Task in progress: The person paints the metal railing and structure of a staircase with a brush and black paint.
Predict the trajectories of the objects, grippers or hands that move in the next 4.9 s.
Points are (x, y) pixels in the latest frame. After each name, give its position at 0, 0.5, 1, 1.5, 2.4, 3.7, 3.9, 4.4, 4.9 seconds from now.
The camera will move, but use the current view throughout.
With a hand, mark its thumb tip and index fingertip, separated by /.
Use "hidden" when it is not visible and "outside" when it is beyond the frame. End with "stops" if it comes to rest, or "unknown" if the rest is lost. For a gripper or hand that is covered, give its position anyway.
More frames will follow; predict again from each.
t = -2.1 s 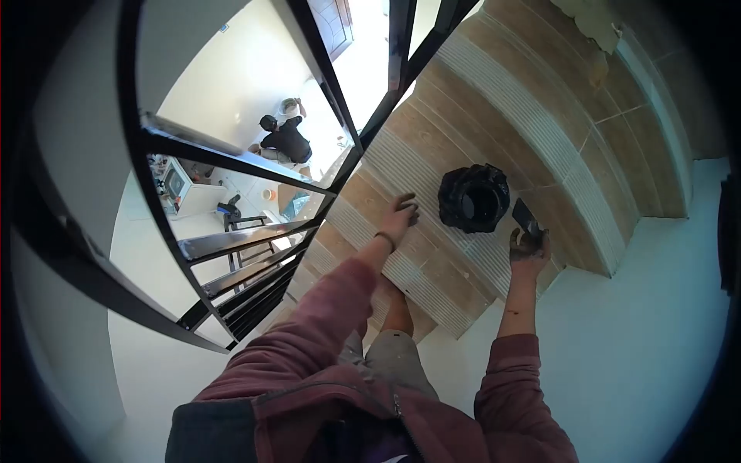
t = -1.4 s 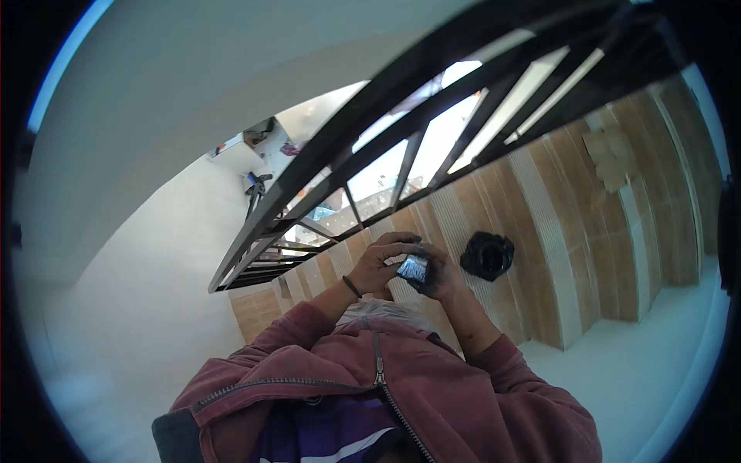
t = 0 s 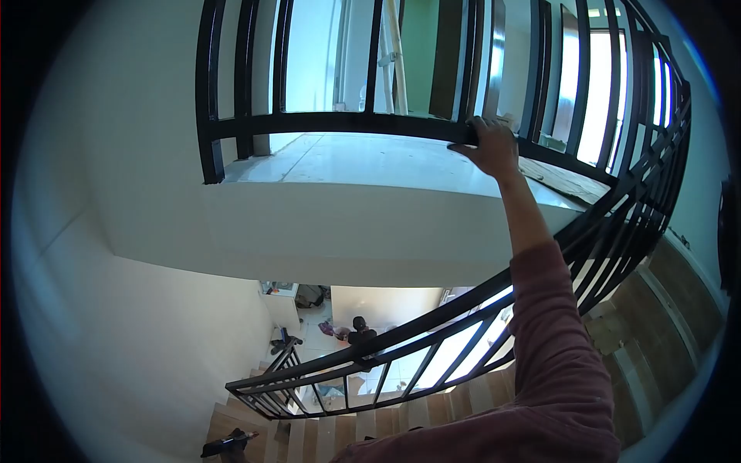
black paint-covered paintbrush: (229, 442) (209, 452) (169, 389) (166, 321) (167, 234) (179, 87) (173, 89) (174, 130) (177, 92)
left hand: (236, 440)/(228, 433) (215, 452)/(208, 444) (177, 399)/(179, 396) (169, 337)/(168, 328) (165, 248)/(163, 238) (175, 98)/(179, 88) (171, 102)/(175, 93) (169, 138)/(172, 129) (167, 98)/(174, 89)
right hand: (454, 148)/(473, 119) (458, 130)/(473, 126) (485, 120)/(483, 114) (501, 117)/(497, 112) (499, 111)/(500, 122) (507, 120)/(518, 128) (505, 119)/(511, 126) (510, 119)/(513, 125) (505, 118)/(506, 124)

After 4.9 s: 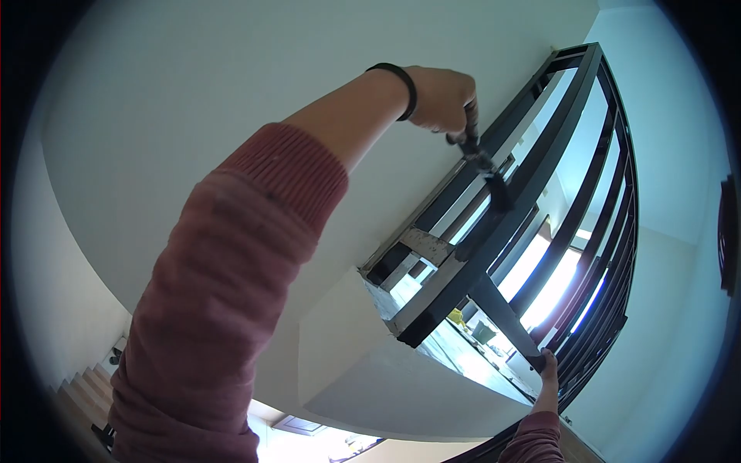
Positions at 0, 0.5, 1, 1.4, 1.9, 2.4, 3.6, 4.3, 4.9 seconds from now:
black paint-covered paintbrush: (479, 160) (438, 200) (416, 233) (412, 240) (435, 218) (450, 193) (488, 127) (450, 203) (395, 244)
left hand: (455, 135)/(466, 137) (411, 173)/(420, 174) (380, 219)/(392, 217) (374, 232)/(381, 227) (406, 182)/(424, 185) (419, 165)/(429, 161) (457, 130)/(470, 125) (419, 207)/(425, 202) (362, 221)/(381, 218)

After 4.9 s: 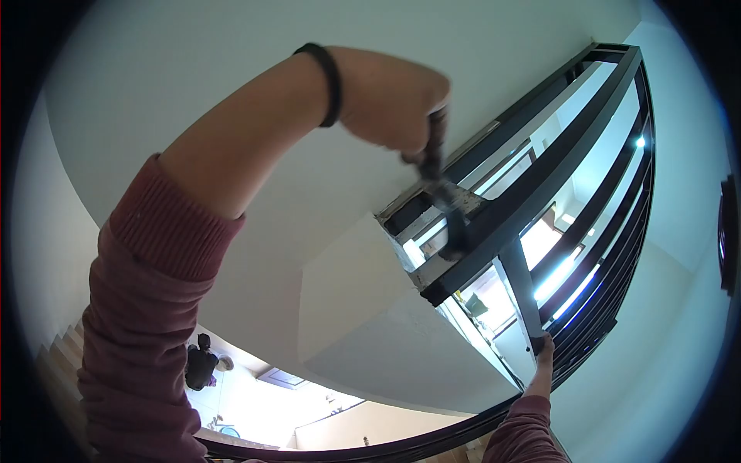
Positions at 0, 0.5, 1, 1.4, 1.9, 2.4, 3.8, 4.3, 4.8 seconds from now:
black paint-covered paintbrush: (438, 185) (425, 195) (474, 174) (530, 100) (526, 91) (486, 113) outside outside outside
left hand: (405, 153)/(424, 154) (405, 159)/(414, 162) (454, 126)/(468, 141) (495, 76)/(510, 81) (492, 82)/(503, 78) (446, 102)/(458, 111) outside outside outside
right hand: (543, 333)/(536, 335) (544, 333)/(537, 333) (547, 331)/(537, 334) (545, 331)/(537, 333) (544, 333)/(536, 338) (544, 332)/(536, 336) (529, 319)/(530, 304) (578, 338)/(565, 319) (545, 387)/(550, 379)

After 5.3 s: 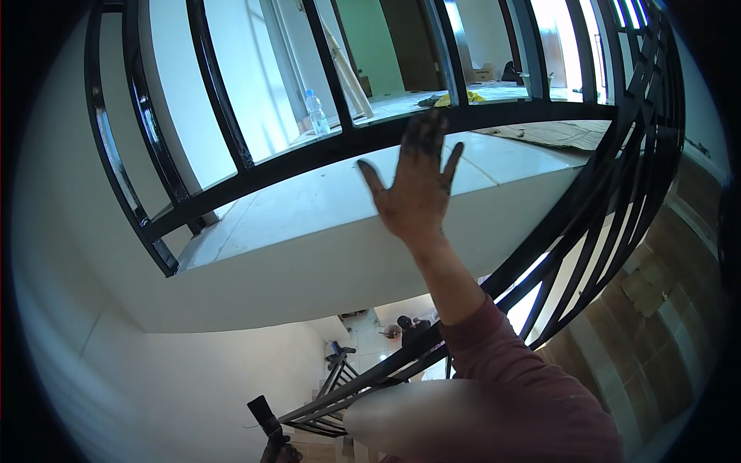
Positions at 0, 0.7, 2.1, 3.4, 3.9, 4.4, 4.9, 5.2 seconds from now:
black paint-covered paintbrush: (272, 429) (290, 420) (574, 410) (562, 405) (572, 411) (573, 413) (563, 423) (565, 413)
left hand: (286, 446)/(284, 437) (301, 439)/(299, 428) (365, 430)/(369, 422) (378, 426)/(378, 419) (379, 426)/(379, 419) (370, 432)/(371, 423) (372, 435)/(374, 425) (385, 436)/(387, 424)
right hand: (354, 168)/(409, 117) (385, 247)/(394, 231) (577, 417)/(580, 412) (569, 404)/(571, 403) (578, 410)/(583, 409) (584, 413)/(589, 412) (564, 432)/(563, 434) (563, 427)/(561, 426)

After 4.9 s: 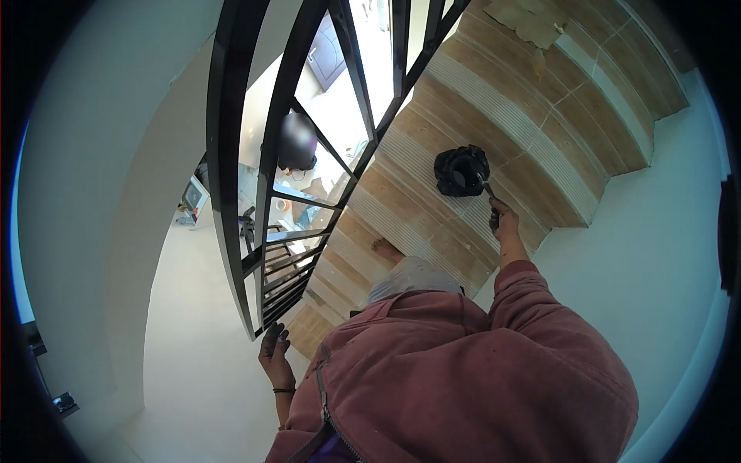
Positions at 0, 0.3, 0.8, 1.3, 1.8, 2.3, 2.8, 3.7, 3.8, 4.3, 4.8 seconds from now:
black paint-covered paintbrush: (486, 189) (483, 181) (260, 301) (195, 433) (241, 457) (243, 448) (240, 456) (164, 425) (154, 424) (91, 412) hidden
left hand: (281, 340)/(275, 326) (291, 333)/(283, 317) (265, 323)/(255, 297) (214, 435)/(198, 424) (252, 457)/(245, 448) (253, 447)/(243, 439) (248, 455)/(241, 447) (179, 433)/(171, 425) (168, 430)/(160, 424) (103, 411)/(96, 411) unknown
right hand: (494, 199)/(494, 202) (490, 200)/(487, 200) (276, 290)/(274, 304) unknown

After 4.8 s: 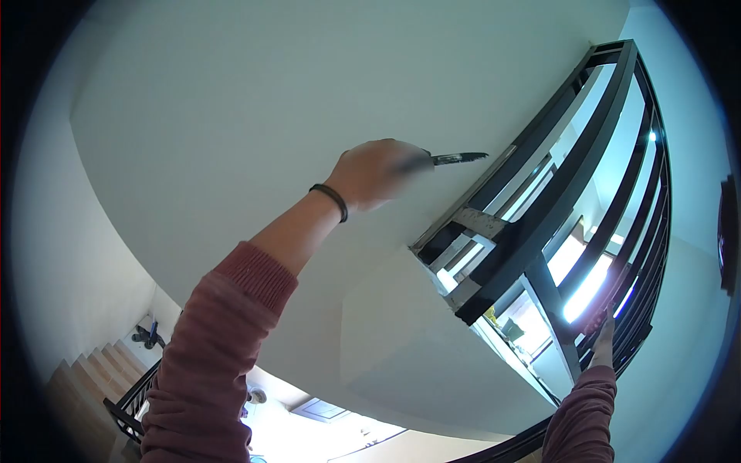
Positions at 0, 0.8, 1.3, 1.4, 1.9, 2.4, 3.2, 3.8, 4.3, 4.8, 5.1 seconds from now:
black paint-covered paintbrush: (435, 161) (452, 147) (461, 147) (465, 138) (475, 147) (473, 145) (443, 152) (465, 149) (471, 139) (486, 127) (485, 124)
left hand: (407, 169)/(418, 157) (426, 149)/(432, 144) (439, 155)/(433, 133) (444, 154)/(433, 137) (457, 149)/(455, 146) (453, 142)/(452, 139) (419, 150)/(419, 147) (444, 152)/(443, 146) (452, 139)/(451, 136) (464, 126)/(462, 124) (462, 125)/(460, 123)

